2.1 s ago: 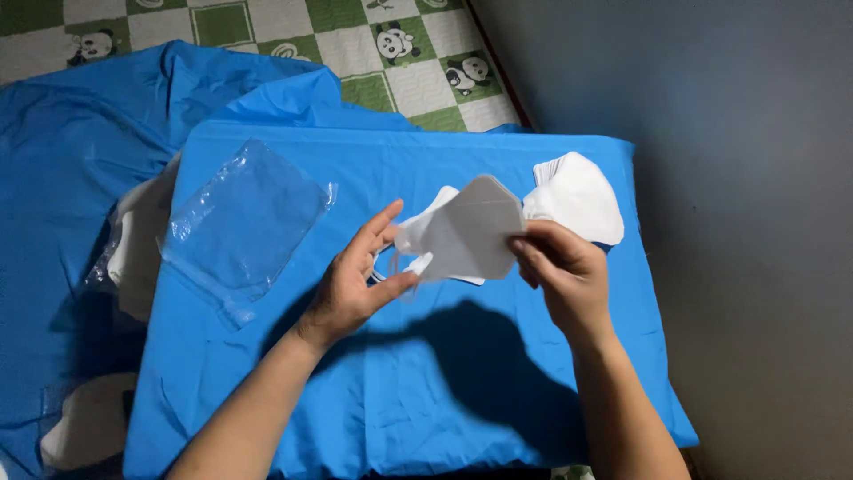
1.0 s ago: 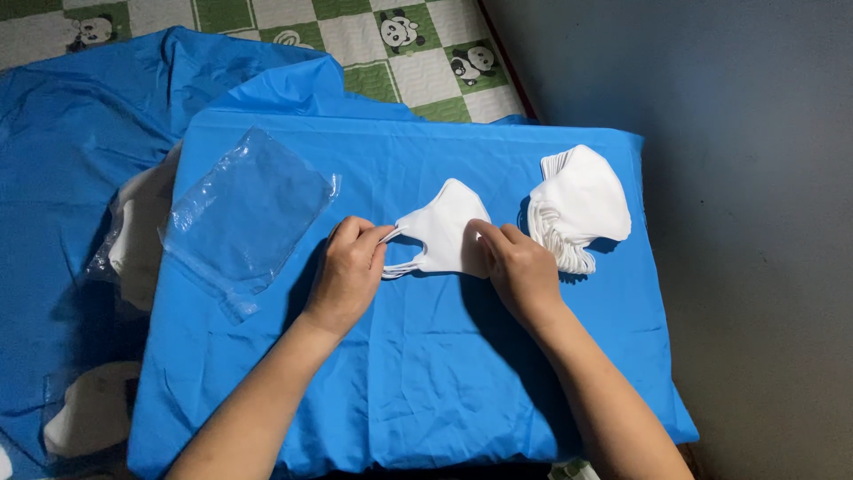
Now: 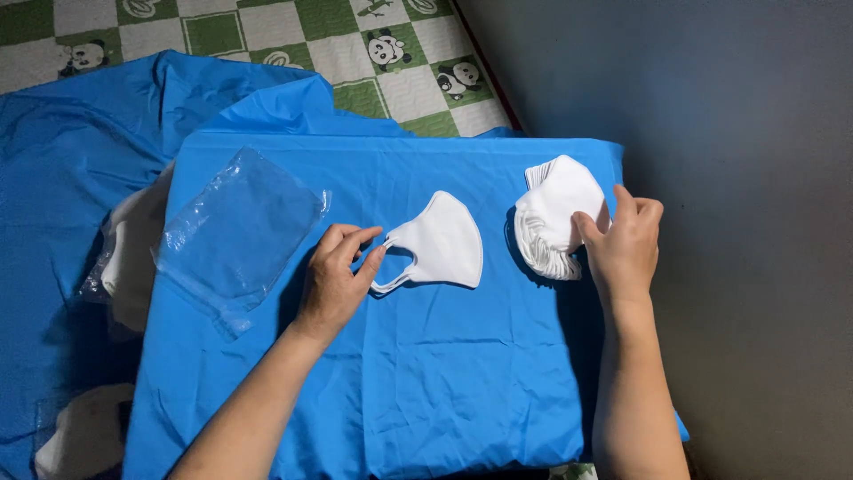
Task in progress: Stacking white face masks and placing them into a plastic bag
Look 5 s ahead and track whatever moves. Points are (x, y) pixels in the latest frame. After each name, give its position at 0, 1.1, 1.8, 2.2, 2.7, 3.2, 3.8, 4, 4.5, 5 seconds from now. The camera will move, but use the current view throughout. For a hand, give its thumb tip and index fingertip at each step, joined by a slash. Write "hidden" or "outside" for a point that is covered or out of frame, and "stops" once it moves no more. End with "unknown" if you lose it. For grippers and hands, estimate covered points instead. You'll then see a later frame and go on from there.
white face mask: (565, 201) (570, 196) (444, 231) (438, 240) stops
right hand: (578, 220)/(619, 191) (605, 199)/(607, 200) (481, 250)/(484, 211) (474, 251)/(478, 205) (472, 252)/(466, 217) (482, 248)/(476, 218) (474, 252)/(464, 233) (485, 245)/(479, 221) (583, 221)/(623, 189) (580, 223)/(610, 199)

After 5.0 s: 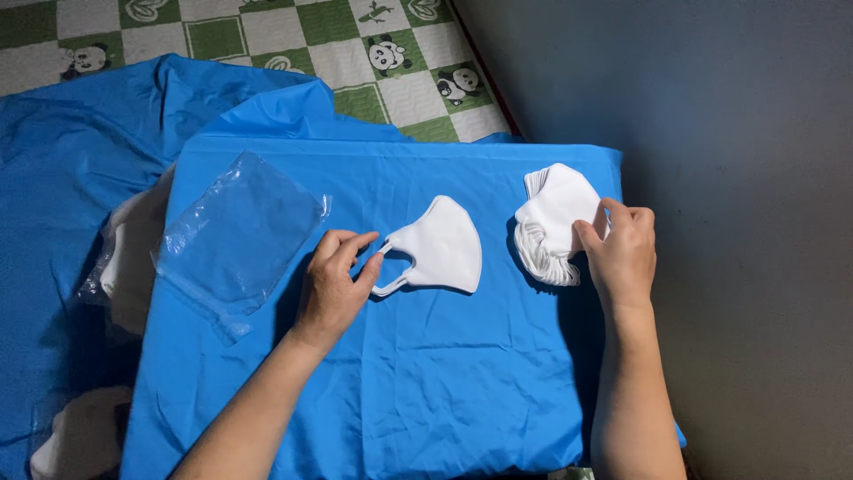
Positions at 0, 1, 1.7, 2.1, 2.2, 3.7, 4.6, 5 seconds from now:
white face mask: (564, 209) (562, 209) (482, 242) (446, 234) (441, 235) (434, 244) stops
left hand: (379, 254)/(375, 235) (379, 253)/(373, 232) (414, 309)/(401, 219) (374, 254)/(372, 221) (372, 252)/(375, 225) (377, 265)/(384, 244) (377, 254)/(379, 233) (376, 252)/(380, 233)
right hand: (579, 228)/(608, 204) (594, 218)/(603, 204) (526, 253)/(525, 234) (484, 251)/(488, 214) (478, 251)/(485, 210) (472, 258)/(462, 236) (569, 233)/(603, 208) (569, 232)/(604, 199)

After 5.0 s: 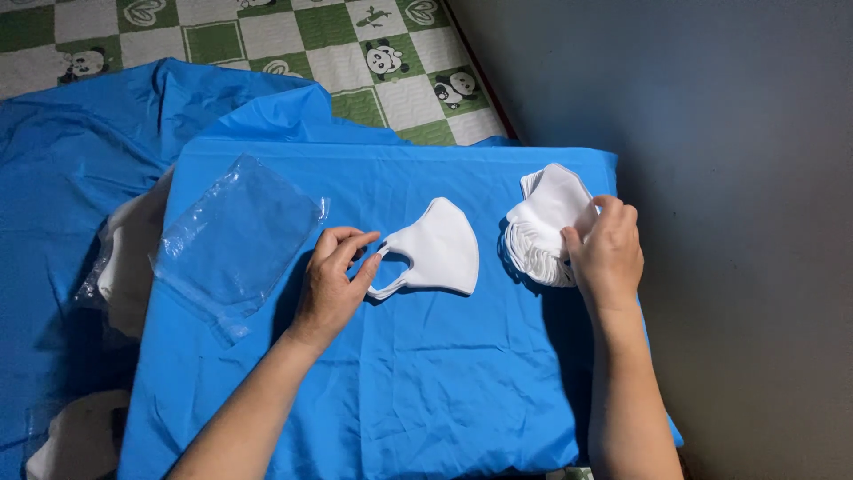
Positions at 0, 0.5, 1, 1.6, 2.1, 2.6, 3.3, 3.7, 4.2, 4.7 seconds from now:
white face mask: (554, 207) (554, 206) (555, 209) (559, 208) (469, 257) (441, 246) stops
left hand: (375, 254)/(378, 235) (376, 255)/(377, 233) (375, 256)/(373, 228) (377, 256)/(369, 225) (424, 321)/(408, 230) (381, 260)/(384, 233) (377, 260)/(381, 240) (383, 269)/(384, 245) (385, 260)/(378, 236) (385, 259)/(378, 235)
right hand: (565, 234)/(600, 201) (567, 235)/(593, 191) (585, 223)/(596, 185) (596, 212)/(597, 210) (512, 256)/(512, 244) (480, 253)/(484, 215) (474, 257)/(468, 232) (475, 261)/(463, 239) (579, 223)/(608, 196) (566, 233)/(599, 206)

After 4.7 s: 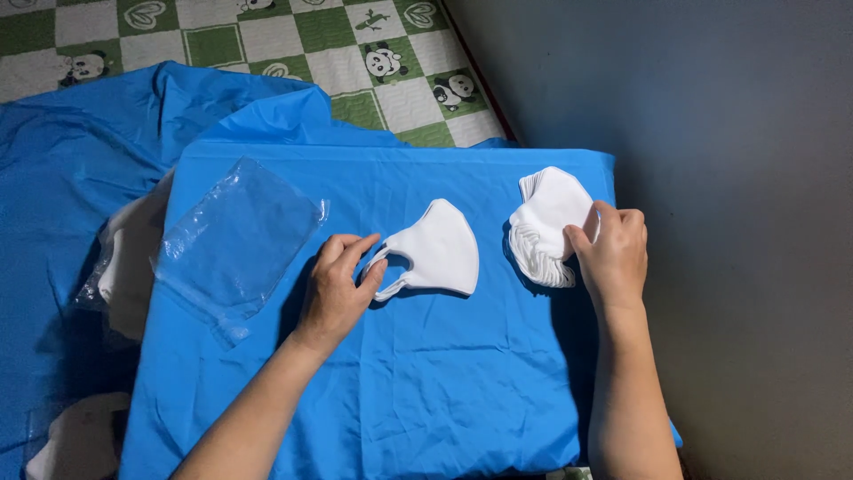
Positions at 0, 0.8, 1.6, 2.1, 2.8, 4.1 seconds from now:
white face mask: (556, 212) (553, 212) (454, 243) (442, 243) (435, 246) (434, 246)
left hand: (384, 260)/(378, 236) (384, 259)/(377, 236) (406, 288)/(396, 234) (379, 259)/(382, 231) (382, 270)/(384, 239) (379, 267)/(382, 239)
right hand: (565, 234)/(598, 206) (581, 224)/(595, 207) (490, 255)/(489, 237) (483, 252)/(485, 216) (476, 261)/(466, 236) (469, 264)/(462, 239)

